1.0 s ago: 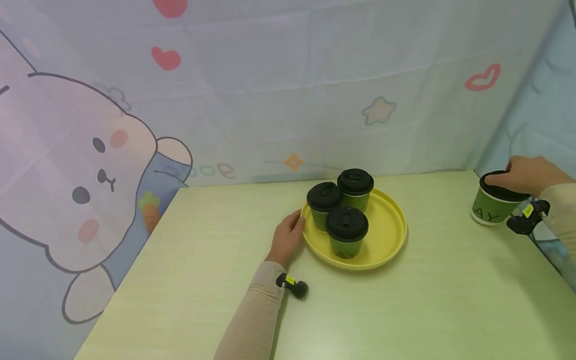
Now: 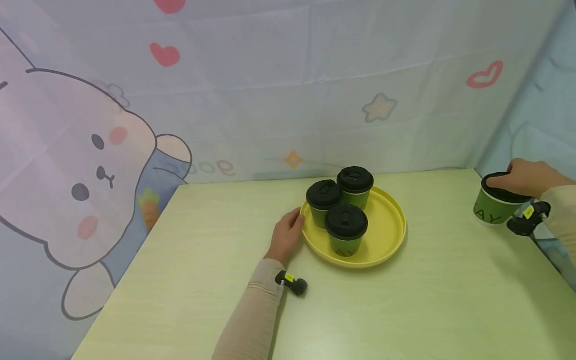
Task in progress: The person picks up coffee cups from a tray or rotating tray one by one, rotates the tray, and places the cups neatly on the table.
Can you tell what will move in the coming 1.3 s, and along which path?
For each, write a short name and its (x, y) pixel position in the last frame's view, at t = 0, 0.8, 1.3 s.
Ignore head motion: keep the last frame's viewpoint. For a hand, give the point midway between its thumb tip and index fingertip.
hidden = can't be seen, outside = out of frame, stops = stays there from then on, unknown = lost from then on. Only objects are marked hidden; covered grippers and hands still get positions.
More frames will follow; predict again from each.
right hand: (488, 180) (487, 154) (444, 147)

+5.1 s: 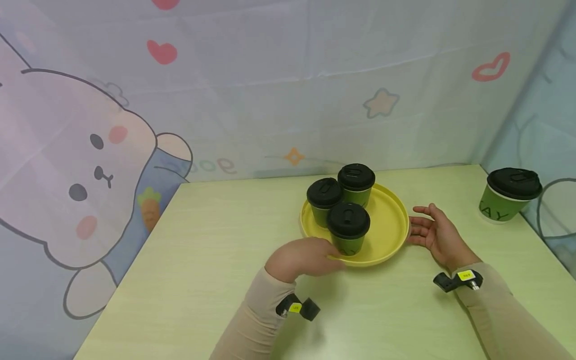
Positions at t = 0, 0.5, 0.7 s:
left hand: (336, 261) (321, 254) (319, 251)

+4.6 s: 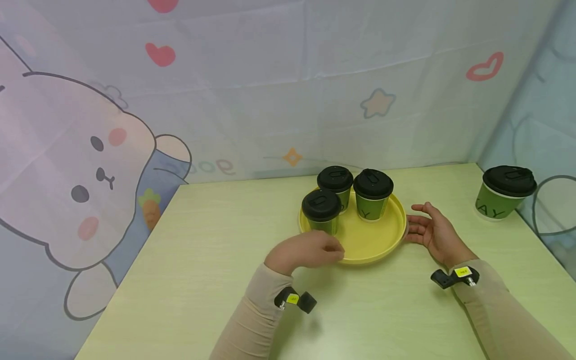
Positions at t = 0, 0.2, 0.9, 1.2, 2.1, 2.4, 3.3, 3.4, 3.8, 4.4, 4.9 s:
left hand: (336, 254) (346, 247) (365, 255) (366, 257) (352, 256) (347, 255) (334, 250) (330, 249) (323, 245) (320, 243) (318, 239)

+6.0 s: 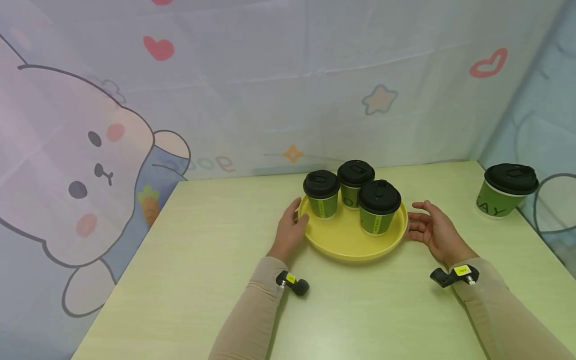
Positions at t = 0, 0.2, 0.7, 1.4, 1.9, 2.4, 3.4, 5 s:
green coffee cup with black lid: (379, 207) (379, 207) (379, 207) (378, 207) (379, 207) (409, 186) (522, 203) (527, 222)
right hand: (406, 201) (406, 200) (397, 180) (374, 196) (373, 197) (406, 179) (514, 187) (523, 210)

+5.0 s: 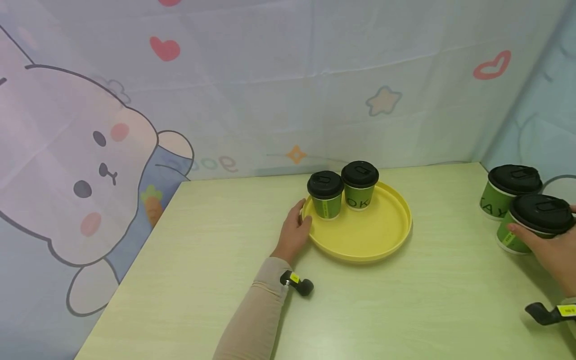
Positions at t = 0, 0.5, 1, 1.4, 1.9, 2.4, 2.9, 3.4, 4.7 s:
left hand: (303, 205) (303, 205) (303, 205) (303, 205) (303, 205) (304, 204) (304, 205) (301, 206) (375, 254)
right hand: (529, 212) (531, 211) (537, 210) (546, 186) (449, 179) (428, 191) (428, 194) (426, 196) (425, 199)

